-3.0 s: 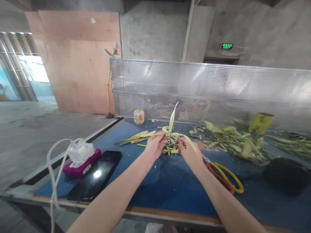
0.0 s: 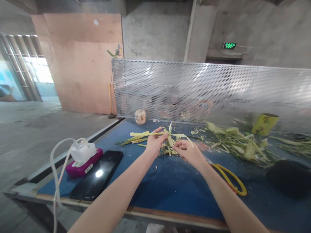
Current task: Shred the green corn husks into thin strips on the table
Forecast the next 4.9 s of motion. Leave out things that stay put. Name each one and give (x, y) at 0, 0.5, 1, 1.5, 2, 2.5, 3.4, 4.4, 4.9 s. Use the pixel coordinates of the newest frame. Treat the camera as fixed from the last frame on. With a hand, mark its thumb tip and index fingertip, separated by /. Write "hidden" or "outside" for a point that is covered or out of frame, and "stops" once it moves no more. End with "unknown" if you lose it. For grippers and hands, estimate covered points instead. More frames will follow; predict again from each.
knotted green corn husk strips: (170, 135) (168, 134) (179, 136) (181, 137) (179, 138) (180, 138) (182, 140) (177, 136) (175, 137)
left hand: (168, 133)/(164, 128) (165, 132)/(162, 125) (177, 140)/(174, 125) (176, 137)/(171, 122) (177, 139)/(170, 124) (175, 138)/(164, 123) (184, 152)/(178, 136) (177, 138)/(161, 120) (177, 138)/(160, 121)
right hand: (174, 147)/(175, 149) (170, 161)/(172, 161) (178, 140)/(177, 138) (181, 138)/(180, 141) (180, 138)/(179, 142) (182, 137)/(183, 143) (184, 135)/(177, 138) (179, 138)/(175, 142) (182, 139)/(181, 147)

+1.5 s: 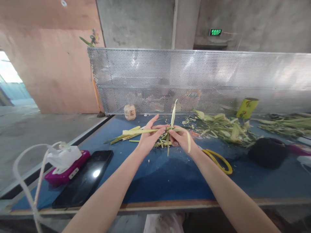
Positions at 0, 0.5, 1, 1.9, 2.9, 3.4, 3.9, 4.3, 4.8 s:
left hand: (165, 129)/(159, 115) (166, 131)/(158, 116) (164, 130)/(153, 117) (174, 143)/(168, 128) (166, 130)/(149, 113) (166, 130)/(148, 114) (168, 132)/(153, 118) (171, 136)/(160, 121) (168, 134)/(153, 120)
right hand: (170, 130)/(170, 133) (169, 130)/(169, 134) (171, 128)/(172, 134) (172, 126)/(166, 130) (169, 130)/(165, 134) (171, 131)/(171, 139) (172, 131)/(166, 131) (173, 128)/(171, 129) (169, 135)/(166, 134)

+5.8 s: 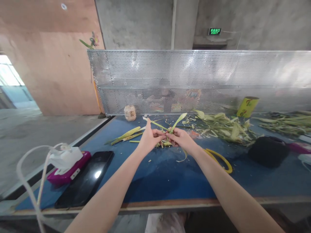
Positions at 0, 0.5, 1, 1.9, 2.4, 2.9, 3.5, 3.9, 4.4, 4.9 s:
knotted green corn husk strips: (169, 131) (174, 127) (169, 130) (170, 129) (169, 131) (169, 128) (171, 131) (169, 131) (161, 130) (162, 131)
left hand: (167, 137)/(147, 119) (171, 139)/(151, 119) (164, 128)/(152, 119) (169, 137)/(149, 123) (172, 142)/(168, 133) (171, 134)/(152, 114) (174, 136)/(163, 121) (172, 134)/(158, 119) (164, 130)/(149, 118) (163, 130)/(151, 119)
right hand: (167, 133)/(168, 135) (174, 126)/(176, 131) (172, 127)/(172, 133) (168, 132)/(169, 130) (169, 129)/(170, 134) (172, 126)/(166, 122) (173, 127)/(167, 123) (170, 128)/(164, 124) (165, 134)/(162, 133) (168, 137)/(172, 146)

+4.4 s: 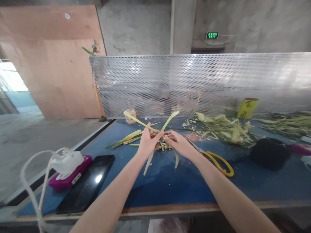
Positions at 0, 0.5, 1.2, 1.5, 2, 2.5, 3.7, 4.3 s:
knotted green corn husk strips: (161, 133) (162, 134) (165, 134) (166, 135) (168, 135) (170, 133) (161, 134) (163, 132)
left hand: (164, 133)/(149, 122) (163, 133)/(151, 122) (163, 133)/(147, 121) (166, 135)/(146, 121) (166, 137)/(147, 124) (170, 142)/(162, 132) (163, 134)/(148, 127) (163, 134)/(146, 124)
right hand: (165, 137)/(162, 136) (168, 140)/(172, 149) (166, 137)/(163, 133) (167, 135)/(166, 140) (167, 136)/(168, 139) (167, 134)/(169, 137) (166, 143)/(161, 142) (168, 135)/(168, 134)

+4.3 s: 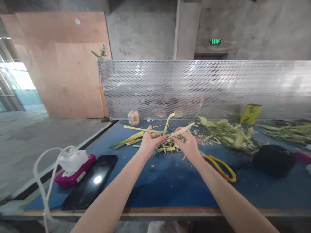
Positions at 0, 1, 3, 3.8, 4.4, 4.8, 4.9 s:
knotted green corn husk strips: (166, 135) (163, 135) (169, 140) (174, 139) (174, 143) stops
left hand: (166, 137)/(150, 126) (164, 137)/(151, 125) (171, 132)/(173, 134) (174, 144)/(161, 125) (175, 144)/(171, 134) (173, 146)/(165, 133) (173, 145)/(166, 133)
right hand: (172, 137)/(171, 136) (171, 142)/(170, 140) (173, 141)/(172, 142) (176, 134)/(173, 126) (181, 141)/(166, 139) (174, 144)/(170, 142) (174, 144)/(172, 143)

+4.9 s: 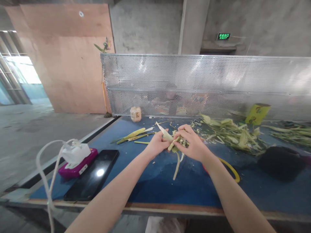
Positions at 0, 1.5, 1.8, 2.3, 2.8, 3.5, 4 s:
knotted green corn husk strips: (173, 140) (168, 138) (165, 134) (161, 131) (164, 131) (174, 135) (178, 137)
left hand: (175, 143)/(169, 130) (171, 137)/(169, 137) (166, 132)/(162, 129) (160, 129)/(157, 128) (161, 130)/(159, 123) (177, 137)/(171, 127) (177, 139)/(173, 125)
right hand: (177, 142)/(175, 141) (173, 142)/(163, 131) (170, 146)/(174, 148) (165, 149)/(167, 159) (175, 136)/(178, 148) (176, 132)/(178, 137) (181, 127)/(177, 129)

